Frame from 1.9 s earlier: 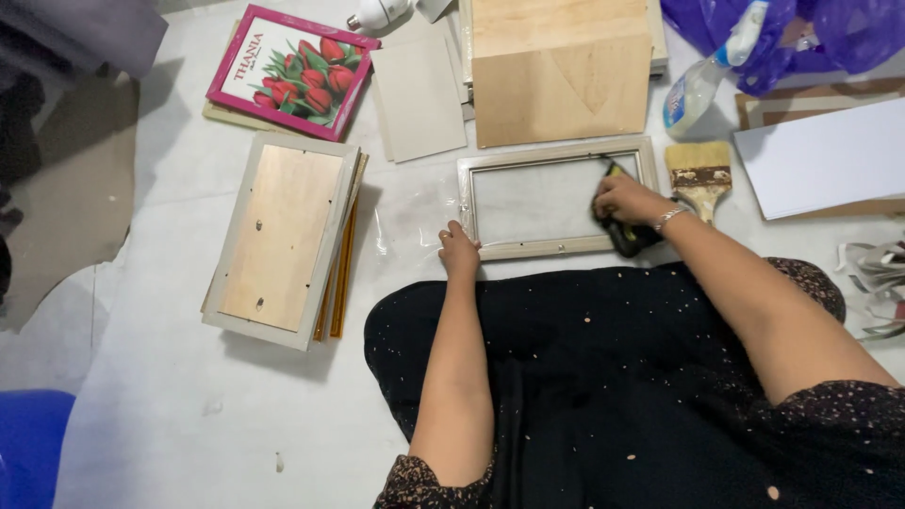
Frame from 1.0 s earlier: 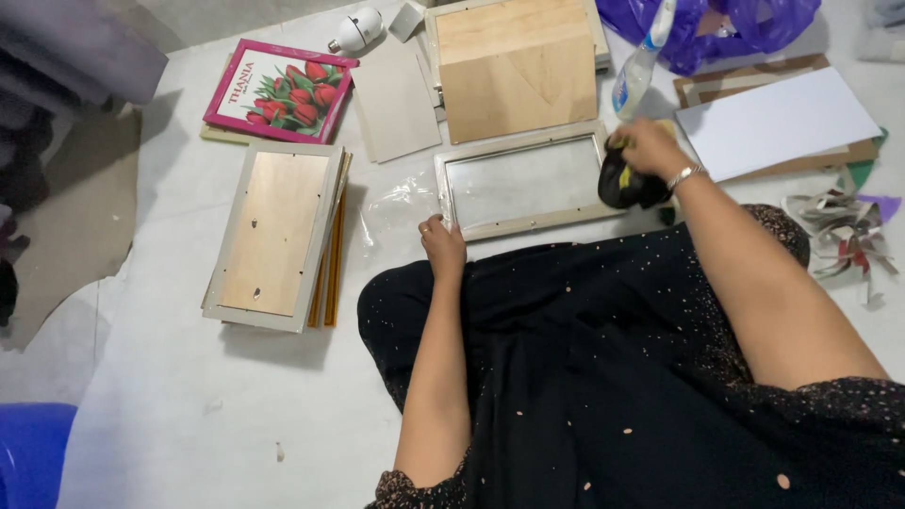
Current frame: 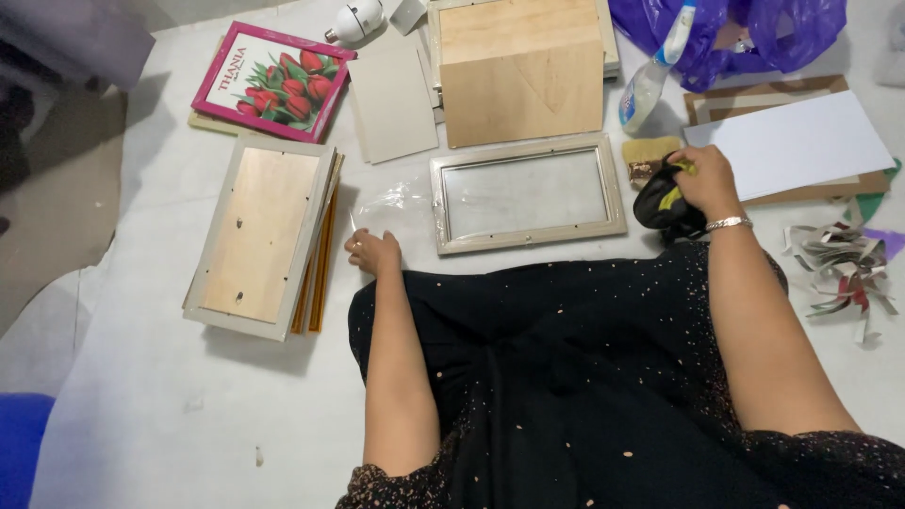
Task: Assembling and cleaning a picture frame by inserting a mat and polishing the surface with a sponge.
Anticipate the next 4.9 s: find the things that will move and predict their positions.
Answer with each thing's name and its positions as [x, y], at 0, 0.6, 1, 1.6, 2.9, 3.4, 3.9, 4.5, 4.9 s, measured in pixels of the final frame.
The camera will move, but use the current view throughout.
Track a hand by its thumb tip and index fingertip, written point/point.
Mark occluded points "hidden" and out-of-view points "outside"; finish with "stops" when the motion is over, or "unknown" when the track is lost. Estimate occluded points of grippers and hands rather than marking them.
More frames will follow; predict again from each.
yellow and black cleaning cloth: [666, 204] [651, 176] [662, 192] [679, 226] stops
left hand: [387, 234]/[366, 233] [395, 248]/[371, 243] [393, 236]/[368, 230] [397, 237]/[379, 223] [402, 232]/[397, 231] [400, 232]/[400, 234] [400, 235]/[397, 235] [405, 235]/[402, 236] [405, 240]/[402, 240]
right hand: [680, 179]/[670, 162] [641, 174]/[629, 171] [666, 171]/[650, 171] [660, 204]/[664, 200] [662, 200]/[675, 196] [773, 188]/[766, 195] [738, 203]/[743, 218] [755, 188]/[749, 199] [751, 174]/[754, 183]

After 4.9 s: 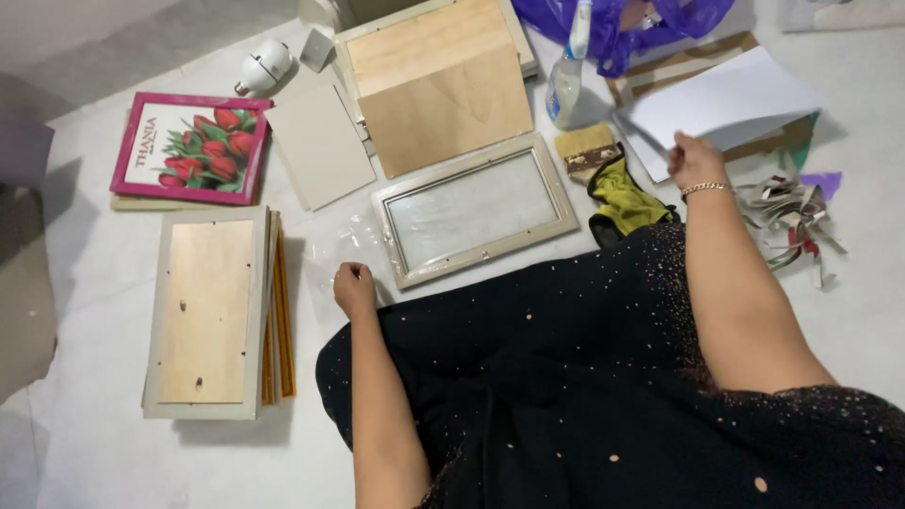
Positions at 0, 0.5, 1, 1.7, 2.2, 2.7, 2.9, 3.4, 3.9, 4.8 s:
white paper sheet: [721, 107] [706, 103] [685, 116] [675, 98] stops
wide wooden paintbrush: [590, 158] [590, 158] [590, 158] [590, 158] [590, 158] [590, 170] [590, 167] [592, 180] [490, 191] [411, 240]
left hand: [365, 271]/[362, 271] [365, 271]/[363, 271] [363, 269]/[360, 269] [349, 274]/[346, 274] [356, 274]/[354, 273] [358, 273]/[357, 273] [359, 273]/[358, 274] [357, 271]/[357, 271] [375, 269]/[373, 267] [406, 278]/[391, 274]
right hand: [680, 137]/[685, 145] [660, 132]/[665, 141] [639, 150]/[634, 156] [621, 147]/[629, 137] [618, 171]/[626, 173] [597, 216]/[619, 193] [603, 212]/[616, 201] [603, 160]/[616, 145] [504, 170]/[512, 172] [423, 222]/[423, 225]

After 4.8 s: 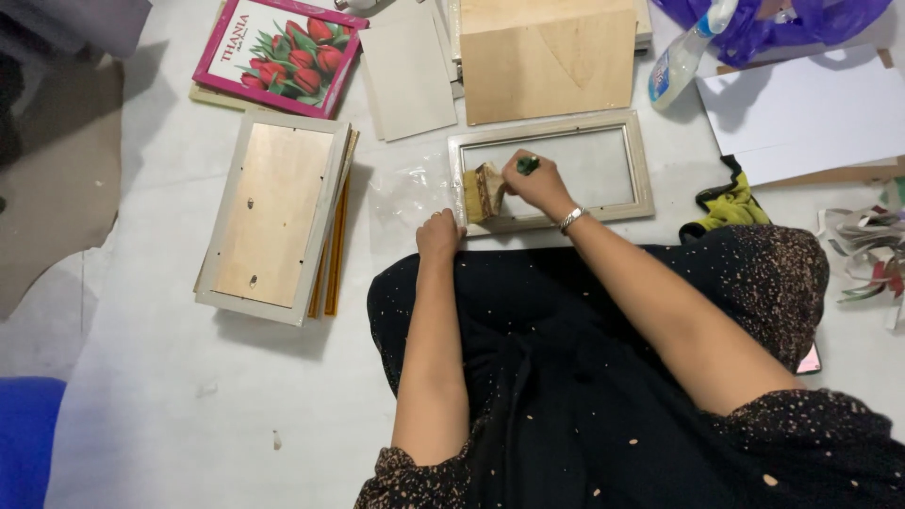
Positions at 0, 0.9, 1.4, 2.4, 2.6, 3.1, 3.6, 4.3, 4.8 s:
wide wooden paintbrush: [492, 187] [509, 172] [523, 134] [505, 145] [490, 171] [648, 168] [649, 130] [479, 137] [640, 123]
right hand: [507, 172]/[505, 176] [523, 142]/[531, 158] [538, 108]/[546, 121] [523, 132]/[524, 140] [506, 166]/[508, 170] [656, 150]/[666, 160] [635, 131]/[646, 129] [488, 120]/[494, 134] [648, 100]/[653, 107]

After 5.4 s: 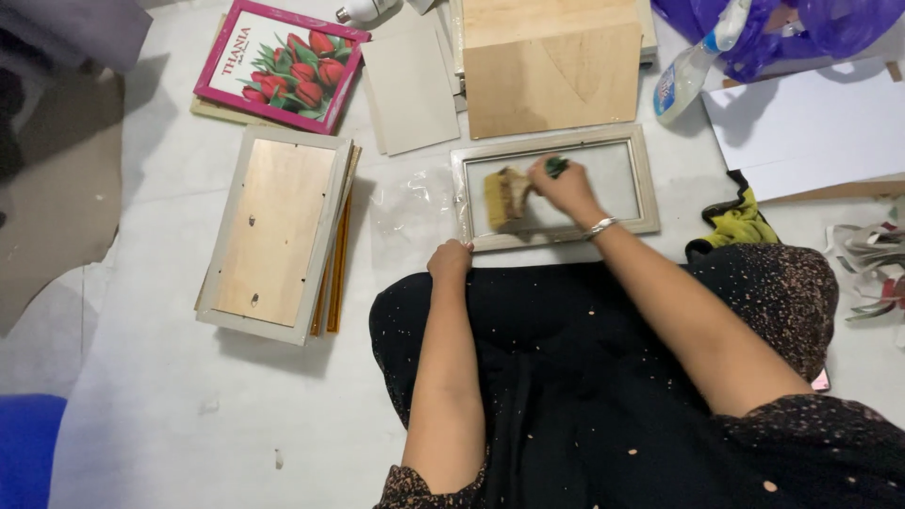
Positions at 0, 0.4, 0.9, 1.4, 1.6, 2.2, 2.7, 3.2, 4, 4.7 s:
wide wooden paintbrush: [513, 192] [654, 146] [513, 197] [643, 175] [668, 135] [653, 189] [584, 172] [548, 193] [493, 183] [629, 140]
right hand: [534, 169]/[536, 177] [641, 143]/[649, 142] [531, 178]/[535, 180] [662, 150]/[664, 155] [665, 133]/[671, 134] [661, 179]/[666, 177] [604, 161]/[605, 157] [568, 176]/[573, 177] [502, 150]/[509, 167] [646, 112]/[648, 125]

